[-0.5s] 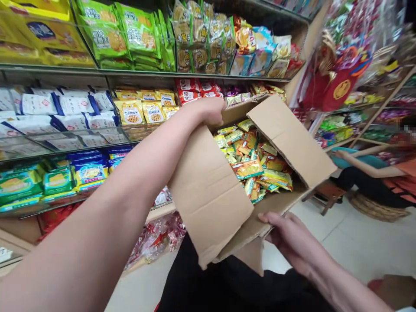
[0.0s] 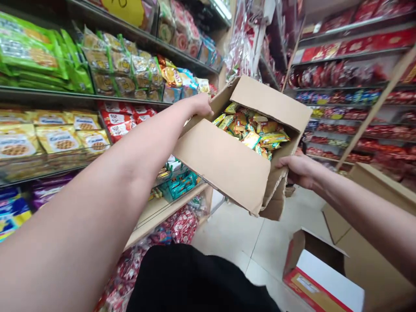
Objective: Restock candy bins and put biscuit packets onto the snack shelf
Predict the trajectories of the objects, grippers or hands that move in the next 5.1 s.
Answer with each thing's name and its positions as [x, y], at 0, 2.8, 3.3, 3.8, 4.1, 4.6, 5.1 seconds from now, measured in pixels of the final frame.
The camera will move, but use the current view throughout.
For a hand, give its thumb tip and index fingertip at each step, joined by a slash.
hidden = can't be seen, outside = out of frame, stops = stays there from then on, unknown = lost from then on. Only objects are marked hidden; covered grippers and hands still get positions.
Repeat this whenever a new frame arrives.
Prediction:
cardboard box of yellow snack packets: [246, 146] hidden [133, 259] [160, 266] [162, 267] [144, 278] [143, 260]

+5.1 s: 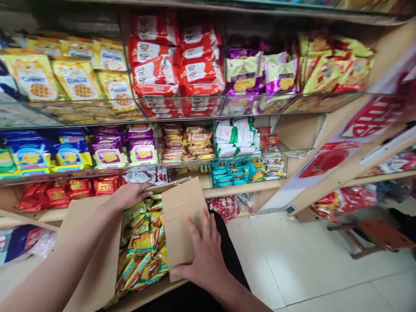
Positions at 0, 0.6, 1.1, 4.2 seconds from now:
cardboard box of yellow snack packets: [143, 247] [160, 234] [159, 240] [150, 257]
left hand: [151, 192]/[152, 189] [147, 196]/[143, 175] [32, 216]/[24, 216] [74, 257]/[78, 253]
right hand: [175, 277]/[189, 219] [194, 276]/[183, 237] [230, 235]/[231, 222] [218, 204]/[225, 197]

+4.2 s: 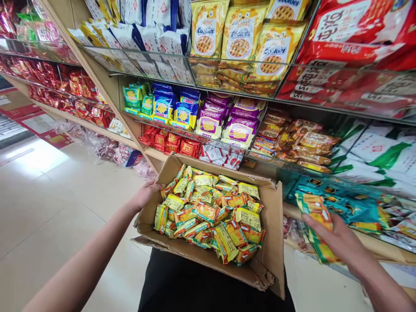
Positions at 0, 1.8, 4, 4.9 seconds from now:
cardboard box of yellow snack packets: [209, 218] [211, 209] [204, 204] [204, 204]
bunch of orange-yellow snack packets: [318, 227] hidden [290, 200] [239, 201]
left hand: [166, 185]/[167, 183] [171, 178]/[172, 176] [203, 179]/[198, 159] unknown
right hand: [303, 220]/[312, 215] [258, 165]/[258, 163] [274, 207]/[276, 197] [241, 196]/[242, 193]

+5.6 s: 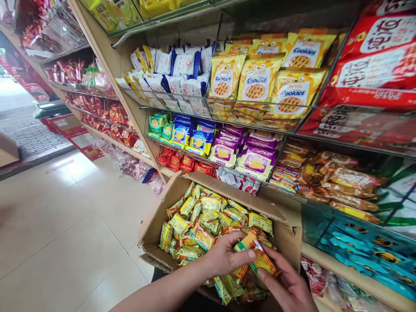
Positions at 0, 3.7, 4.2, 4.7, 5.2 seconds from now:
bunch of orange-yellow snack packets: [255, 255] [230, 252] [225, 259] stops
purple and cream biscuit packet: [222, 154] [222, 154] [222, 154] [225, 149] [232, 144]
left hand: [256, 252]/[255, 249] [238, 254]/[240, 247] [233, 258]/[236, 250] [226, 259]/[230, 249] [227, 256]/[230, 248]
right hand: [259, 271]/[258, 244] [278, 197]/[275, 199] [224, 159]/[223, 148] [222, 151]/[228, 150] [233, 151]/[245, 148]

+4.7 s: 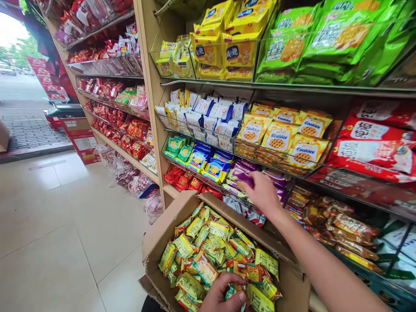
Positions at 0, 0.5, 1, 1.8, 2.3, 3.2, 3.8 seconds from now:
purple and cream biscuit packet: hidden hidden hidden [262, 191] [262, 194] [270, 188] [267, 191]
right hand: [243, 181]/[248, 180] [252, 182]/[262, 181] [245, 181]/[254, 178] [265, 191]/[269, 189] [262, 190]/[269, 186] [284, 190]/[291, 179] [272, 198]/[278, 205]

